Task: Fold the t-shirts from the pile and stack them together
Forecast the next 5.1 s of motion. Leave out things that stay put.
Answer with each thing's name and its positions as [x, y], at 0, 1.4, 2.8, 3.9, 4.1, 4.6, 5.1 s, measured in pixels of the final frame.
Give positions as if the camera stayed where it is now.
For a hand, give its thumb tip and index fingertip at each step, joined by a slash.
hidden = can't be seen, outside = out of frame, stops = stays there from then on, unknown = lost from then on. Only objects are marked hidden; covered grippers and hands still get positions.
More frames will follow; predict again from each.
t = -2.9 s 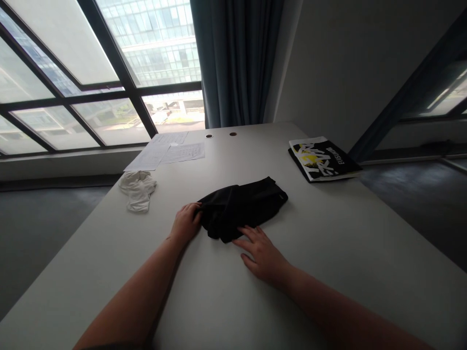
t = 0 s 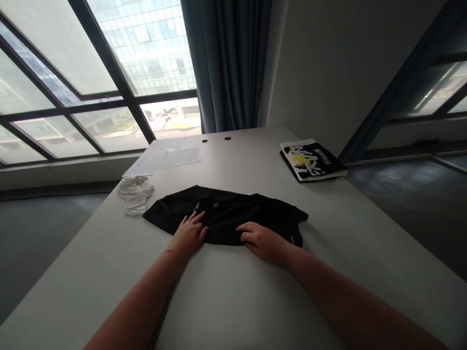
black Nike t-shirt: [226, 216] [218, 256] [217, 259] [222, 254] stops
left hand: [206, 228]/[202, 236] [193, 227]/[186, 232] [196, 221]/[197, 210] [192, 216]/[193, 208] [190, 216]/[190, 210] [187, 217]/[182, 208] [194, 219]/[195, 212]
right hand: [246, 241]/[241, 244] [242, 245]/[233, 228] [232, 226]/[226, 217] [274, 221]/[270, 227] [262, 205]/[257, 203] [269, 195]/[265, 196] [253, 207]/[250, 198]

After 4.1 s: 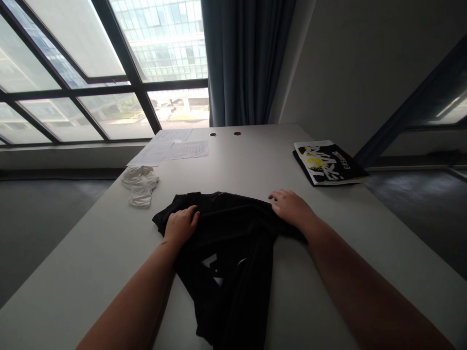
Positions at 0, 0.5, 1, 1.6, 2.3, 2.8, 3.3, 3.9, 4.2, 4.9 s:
black Nike t-shirt: [230, 256] [231, 253] [231, 253] [233, 242] [233, 245] [234, 245] [234, 246] [230, 245] stops
left hand: [197, 212]/[196, 206] [192, 213]/[187, 203] [200, 215]/[201, 209] [201, 197]/[199, 188] [168, 207]/[160, 202] [168, 205]/[164, 196] [166, 203]/[159, 196] [166, 200]/[163, 195] [163, 200]/[159, 193] [177, 197]/[176, 188]
right hand: [273, 207]/[268, 205] [283, 197]/[278, 197] [263, 208]/[260, 198] [270, 189]/[273, 180] [292, 196]/[296, 189] [305, 196]/[308, 193] unknown

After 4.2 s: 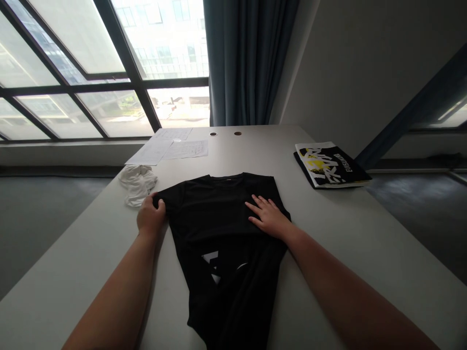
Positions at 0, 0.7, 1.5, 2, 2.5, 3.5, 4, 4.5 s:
black Nike t-shirt: [228, 247] [228, 247] [231, 246] [232, 230] [230, 233] [224, 252] [226, 256] [229, 253]
left hand: [161, 200]/[158, 193] [175, 197]/[175, 188] [204, 211]/[198, 198] [202, 191]/[199, 181] [206, 285]/[220, 262] [164, 320]/[170, 310] [190, 331]/[203, 300] [211, 261]/[218, 241]
right hand: [250, 218]/[246, 203] [248, 214]/[245, 201] [249, 215]/[245, 201] [253, 192]/[249, 185] [251, 286]/[234, 265] [312, 307]/[299, 306] outside [278, 305]/[266, 274]

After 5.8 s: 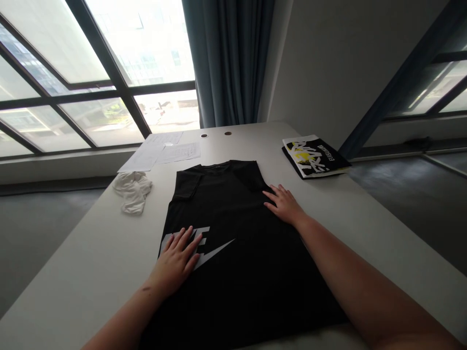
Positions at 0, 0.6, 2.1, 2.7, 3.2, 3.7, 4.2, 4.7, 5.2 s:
black Nike t-shirt: [230, 236] [228, 241] [214, 232] [227, 231] [228, 233] [228, 234] [219, 233] [212, 233] [208, 235]
left hand: [197, 253]/[202, 235] [156, 292]/[151, 275] [153, 332]/[164, 319] [205, 302]/[210, 267] [218, 294]/[224, 274] [289, 317]/[297, 310] [248, 325]/[253, 317] [209, 333]/[212, 294] outside/[220, 314]
right hand: [266, 203]/[263, 192] [265, 204]/[260, 197] [195, 165]/[196, 168] [203, 178]/[208, 170] [249, 164]/[247, 165] [251, 166]/[249, 169] [242, 157]/[240, 163] [212, 174]/[215, 168] [225, 185]/[221, 183]

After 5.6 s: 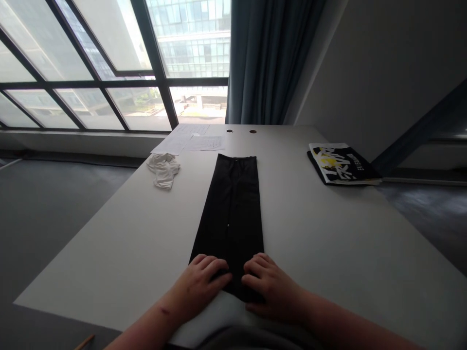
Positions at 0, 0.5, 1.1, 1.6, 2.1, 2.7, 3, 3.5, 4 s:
black Nike t-shirt: [232, 214] [240, 217] [241, 213] [242, 210] [243, 210] [245, 216] stops
left hand: [219, 278]/[230, 277] [203, 281]/[216, 268] [214, 277]/[223, 259] [214, 260]/[223, 244] [223, 269]/[238, 258] [218, 258]/[225, 261] [219, 230]/[218, 233] [216, 255]/[226, 233] [209, 250]/[217, 236]
right hand: [246, 310]/[242, 288] [279, 265]/[256, 256] [284, 259]/[262, 248] [272, 255]/[266, 247] [272, 261]/[260, 250] [276, 273]/[263, 272] [267, 226]/[270, 229] [275, 241]/[272, 238] [279, 243]/[273, 231]

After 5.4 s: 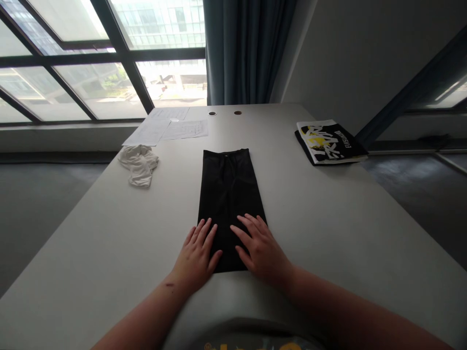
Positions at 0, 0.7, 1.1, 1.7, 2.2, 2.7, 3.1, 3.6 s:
black Nike t-shirt: [231, 208] [237, 207] [240, 218] [242, 238] [242, 234] [246, 237] [248, 248] [247, 248]
left hand: [219, 251]/[220, 227] [203, 232]/[210, 214] [205, 243]/[211, 232] [214, 187]/[214, 177] [212, 168]/[212, 158] [205, 188]/[213, 175] [207, 210]/[213, 200] [206, 208]/[212, 205]
right hand: [239, 243]/[230, 226] [266, 235]/[262, 212] [275, 249]/[269, 225] [261, 195]/[255, 184] [251, 166]/[248, 158] [272, 180]/[266, 177] [281, 204]/[270, 201] [270, 198]/[265, 198]

